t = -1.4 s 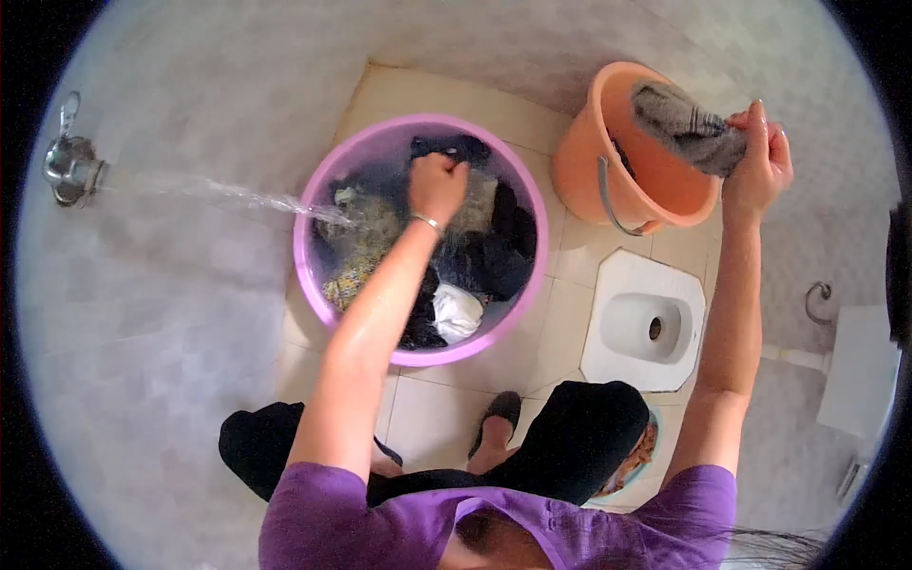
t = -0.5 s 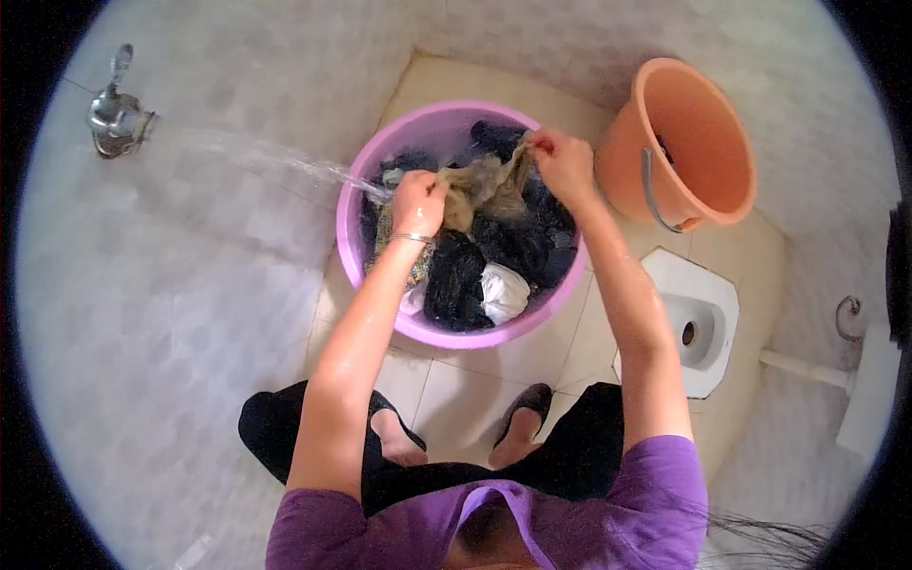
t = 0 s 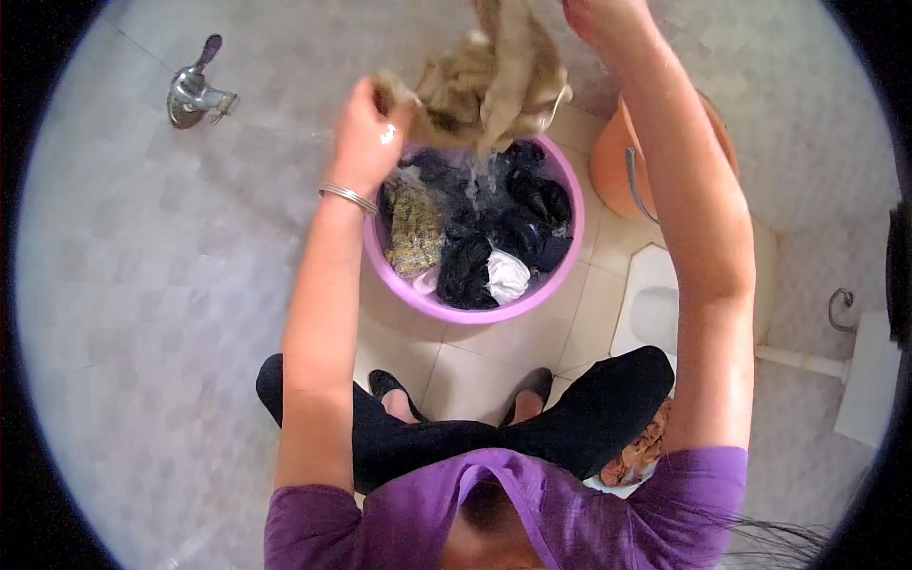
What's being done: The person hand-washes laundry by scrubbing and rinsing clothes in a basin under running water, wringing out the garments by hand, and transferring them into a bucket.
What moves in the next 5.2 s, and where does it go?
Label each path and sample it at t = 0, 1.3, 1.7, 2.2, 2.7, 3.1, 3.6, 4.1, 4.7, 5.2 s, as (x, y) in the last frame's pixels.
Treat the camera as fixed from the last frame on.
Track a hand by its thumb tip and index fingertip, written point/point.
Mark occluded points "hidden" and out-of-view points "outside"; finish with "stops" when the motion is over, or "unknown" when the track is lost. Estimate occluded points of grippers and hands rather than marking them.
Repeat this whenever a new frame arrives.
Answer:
beige garment: (487, 83) (447, 175) (450, 178) (432, 232) (427, 194) (465, 230) (434, 221) (413, 184) (431, 203) (451, 200)
left hand: (408, 99)/(396, 92) (455, 216)/(473, 213) (494, 252)/(493, 240) (419, 212)/(447, 207) (392, 198)/(389, 198) (424, 219)/(416, 210) (410, 213)/(411, 204) (402, 176)/(389, 155) (419, 213)/(417, 210) (411, 219)/(414, 214)
right hand: outside (432, 202)/(449, 208) (457, 211)/(465, 186) (400, 260)/(410, 262) (446, 161)/(451, 156) (439, 192)/(429, 175) (443, 219)/(437, 200) (409, 120)/(385, 105) (453, 195)/(448, 187) (439, 227)/(444, 214)

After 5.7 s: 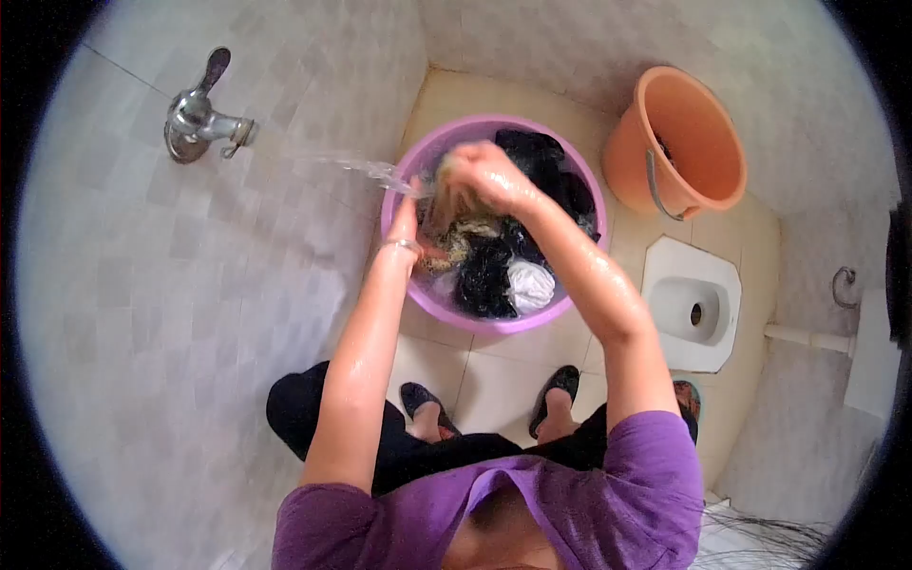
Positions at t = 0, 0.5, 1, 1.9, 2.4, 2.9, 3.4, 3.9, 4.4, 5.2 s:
beige garment: (459, 207) (467, 158) (448, 193) (498, 232) (544, 276) (529, 283) (695, 116) hidden hidden (667, 161)
black shorts with green and white stripes: (495, 166) (495, 166) (495, 166) (495, 166) (495, 166) (495, 166) (495, 166) (487, 171) (488, 154) (509, 123)
left hand: (423, 186)/(431, 195) (422, 189)/(455, 178) (383, 198)/(417, 176) (476, 208)/(469, 203) (556, 317)/(555, 307) (557, 330)/(556, 322) (489, 243)/(475, 212) (511, 268)/(495, 243) (515, 221)/(487, 201) (398, 80)/(407, 78)
right hand: (449, 178)/(451, 187) (517, 37)/(510, 41) (547, 179)/(499, 137) (531, 207)/(523, 206) (496, 230)/(509, 236) (490, 267)/(499, 260) (710, 106)/(712, 107) (495, 191)/(492, 176) (502, 103)/(510, 110) (657, 4)/(657, 16)

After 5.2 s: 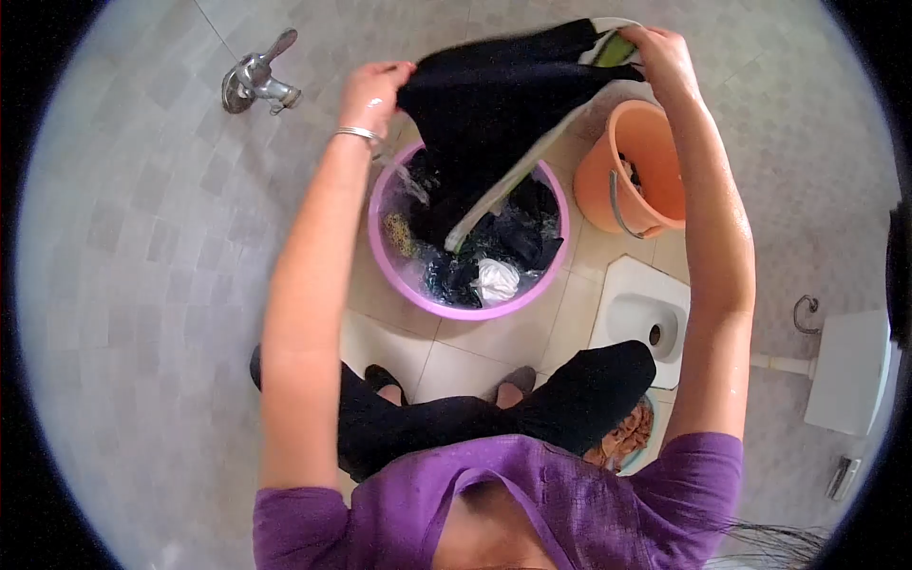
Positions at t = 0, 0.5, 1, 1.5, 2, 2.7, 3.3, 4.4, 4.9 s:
black shorts with green and white stripes: (492, 114) (501, 139) (511, 168) (466, 194) (453, 185) (452, 189) (467, 190) (468, 149) (444, 194)

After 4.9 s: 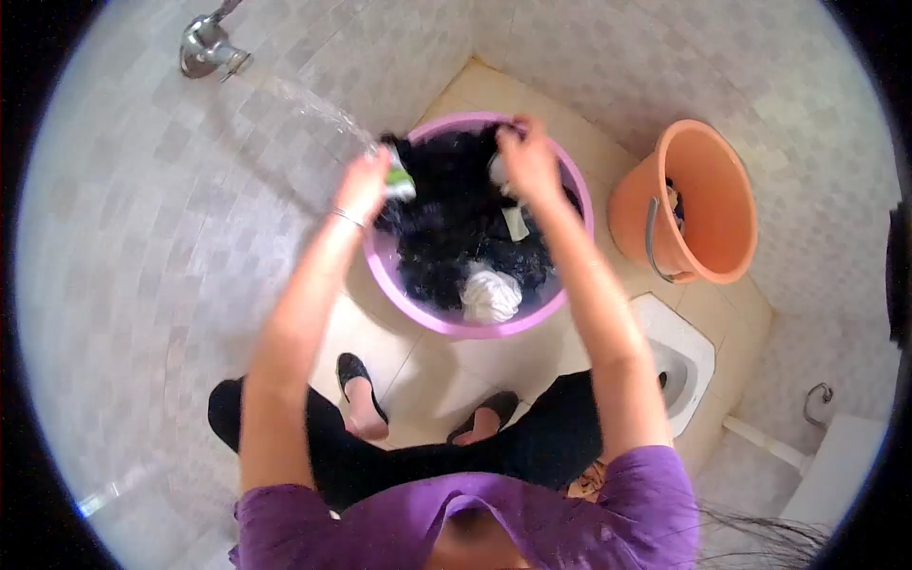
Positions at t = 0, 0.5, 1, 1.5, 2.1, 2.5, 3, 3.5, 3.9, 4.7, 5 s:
black shorts with green and white stripes: (452, 185) (477, 192) (398, 175) (381, 170) (395, 185) (402, 160) (361, 170) (397, 151) (382, 149) (392, 171) (462, 252)
left hand: (386, 150)/(385, 164) (446, 221)/(437, 212) (358, 135)/(367, 147) (315, 106)/(336, 115) (375, 186)/(400, 180) (382, 122)/(409, 119) (371, 145)/(409, 140) (349, 132)/(381, 121) (342, 149)/(385, 156) (374, 157)/(362, 136) (426, 276)/(428, 245)
right hand: (506, 124)/(520, 119) (452, 211)/(455, 205) (412, 120)/(425, 113) (379, 138)/(384, 120) (391, 167)/(394, 153) (415, 180)/(394, 128) (348, 191)/(328, 153) (449, 119)/(440, 113) (388, 102)/(394, 96) (450, 132)/(416, 138) (447, 159)/(442, 192)

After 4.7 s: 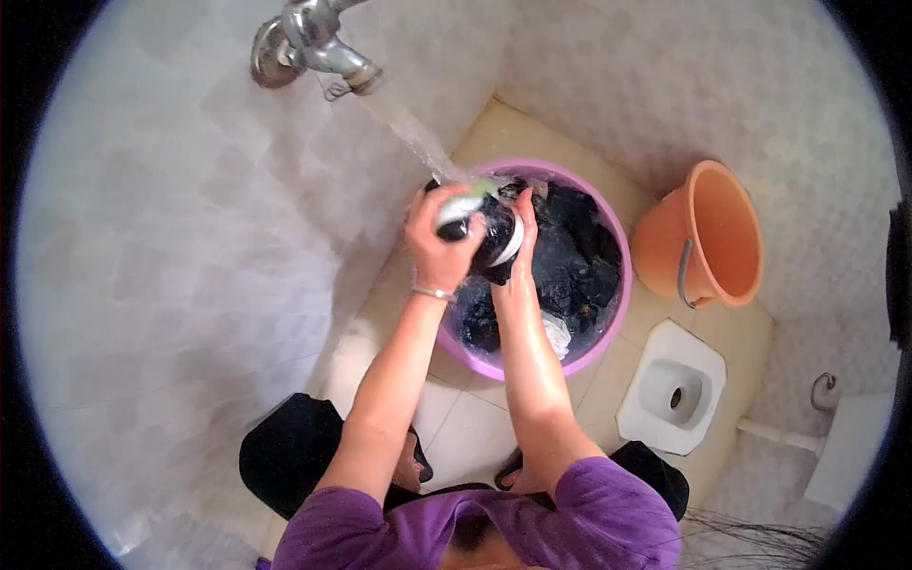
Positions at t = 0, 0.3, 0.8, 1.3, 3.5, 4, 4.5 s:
black shorts with green and white stripes: (477, 228) (548, 306) (551, 340) (758, 215) (711, 248) stops
patterned garment with yellow trim: (447, 257) (447, 257) (447, 257) (465, 237) (640, 206) (661, 182) (734, 201)
left hand: (474, 216)/(463, 194) (552, 335)/(560, 310) (587, 402)/(592, 394) (458, 284)/(469, 254) (672, 59)/(654, 43) (546, 48)/(524, 45) unknown
right hand: (530, 190)/(496, 195) (538, 220)/(534, 251) (530, 293)/(549, 317) (812, 218)/(799, 215) (666, 134)/(645, 113) (782, 46)/(753, 36) unknown

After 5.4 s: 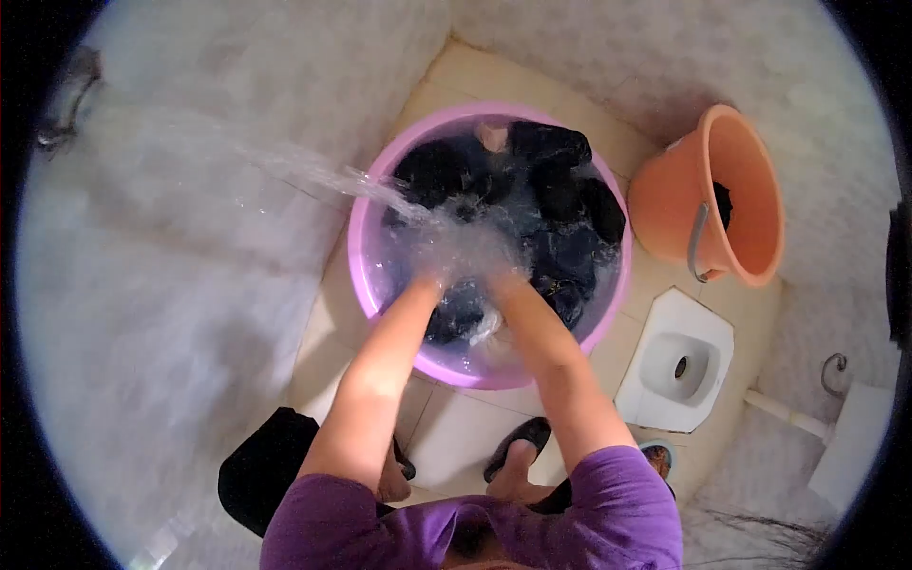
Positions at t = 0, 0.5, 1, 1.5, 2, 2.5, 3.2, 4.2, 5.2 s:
patterned garment with yellow trim: (448, 241) (440, 245) (430, 235) (365, 139) (366, 237) (400, 191) (414, 266) (500, 365) (749, 228)
left hand: (458, 254)/(450, 249) (397, 218)/(392, 217) (397, 202)/(387, 206) (178, 206)/(213, 169) (380, 263)/(402, 194) (332, 228)/(355, 198) (339, 219)/(390, 205) (548, 441)/(540, 441) (507, 242)/(499, 222)
right hand: (460, 244)/(458, 235) (489, 213)/(489, 211) (388, 141)/(385, 128) (405, 268)/(441, 172) (356, 307)/(353, 229) (499, 143)/(413, 139) (397, 302)/(399, 256) (446, 370)/(462, 364) (550, 227)/(586, 219)

